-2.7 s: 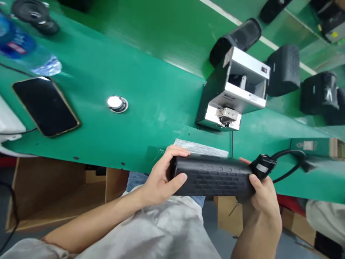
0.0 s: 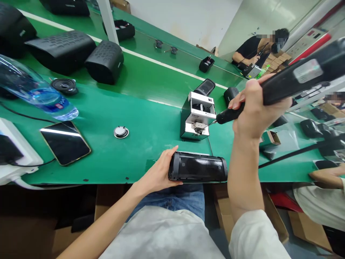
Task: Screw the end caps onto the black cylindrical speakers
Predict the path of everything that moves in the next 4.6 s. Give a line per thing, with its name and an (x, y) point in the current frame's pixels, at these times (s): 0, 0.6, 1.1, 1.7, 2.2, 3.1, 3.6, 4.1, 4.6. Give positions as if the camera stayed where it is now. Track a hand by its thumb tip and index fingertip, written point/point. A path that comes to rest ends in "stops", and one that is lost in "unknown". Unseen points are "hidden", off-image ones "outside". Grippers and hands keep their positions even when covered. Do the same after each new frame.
black electric screwdriver: (272, 90) (260, 104) (244, 121) (203, 117) (214, 108) (268, 94) (262, 92) (257, 108) (263, 124)
left hand: (180, 182)/(179, 145) (181, 183)/(180, 149) (182, 183)/(181, 150) (185, 187)/(180, 155) (182, 182)/(181, 153) stops
right hand: (252, 70)/(253, 90) (218, 90)/(223, 92) (230, 91)/(238, 90) (179, 115)/(192, 117) (185, 114)/(193, 111) (251, 84)/(255, 88) (247, 82)/(252, 87) (248, 94)/(255, 95) (265, 105)/(274, 99)

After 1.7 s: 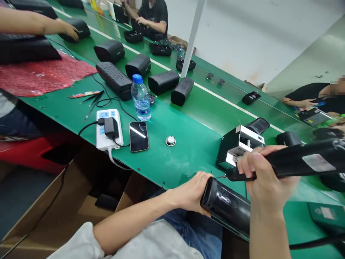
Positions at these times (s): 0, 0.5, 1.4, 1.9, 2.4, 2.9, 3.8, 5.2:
black electric screwdriver: (280, 163) (300, 160) outside outside outside outside (333, 193) outside
left hand: (212, 221)/(215, 182) (211, 213)/(218, 180) (208, 212)/(218, 175) (209, 213)/(219, 175) (209, 213)/(218, 175) (209, 213)/(218, 177) (211, 215)/(218, 179) (208, 211)/(218, 179)
right hand: (251, 151)/(263, 156) (262, 154)/(270, 153) (342, 144)/outside (335, 140)/(343, 147) (341, 156)/outside outside (287, 174)/(302, 179) outside

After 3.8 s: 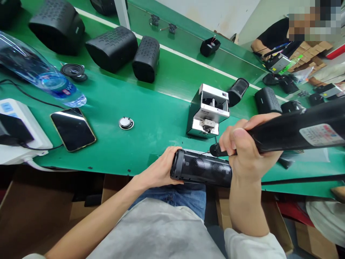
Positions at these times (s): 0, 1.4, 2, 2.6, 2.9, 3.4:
black electric screwdriver: (272, 135) (336, 128) (300, 144) (301, 138) (320, 102) (301, 91)
right hand: (232, 128)/(247, 129) (328, 103)/(343, 103) (259, 133)/(277, 134) (269, 133)/(286, 131) (312, 82)/(328, 89) (275, 73)/(286, 83)

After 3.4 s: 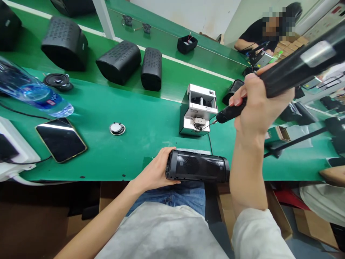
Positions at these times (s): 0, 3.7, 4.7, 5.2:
black electric screwdriver: (270, 83) (285, 93) (276, 103) (245, 144)
left hand: (178, 180)/(178, 149) (178, 180)/(178, 149) (181, 181)/(178, 145) (183, 186)/(176, 144)
right hand: (247, 70)/(257, 77) (286, 69)/(296, 75) (257, 84)/(267, 82) unknown

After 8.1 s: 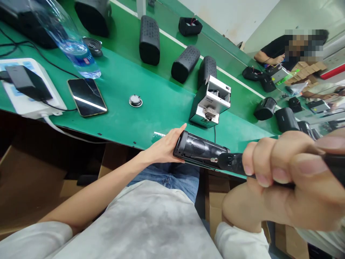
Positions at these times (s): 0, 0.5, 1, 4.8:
black electric screwdriver: (288, 168) (251, 155) (270, 152) (323, 120)
right hand: (277, 138)/(329, 148) (223, 149)/(241, 149) (233, 147)/(250, 145) outside

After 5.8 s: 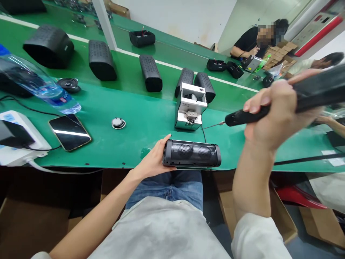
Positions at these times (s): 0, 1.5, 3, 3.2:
black cylindrical speaker: (192, 155) (189, 153) (155, 138) (167, 128)
black electric screwdriver: (283, 101) (306, 168) (318, 189) (255, 159)
left hand: (175, 168)/(171, 134) (175, 167)/(168, 133) (138, 145)/(145, 134) (146, 137)/(163, 140)
right hand: (278, 76)/(289, 81) (299, 152)/(331, 148) (315, 177)/(308, 172) (258, 152)/(251, 151)

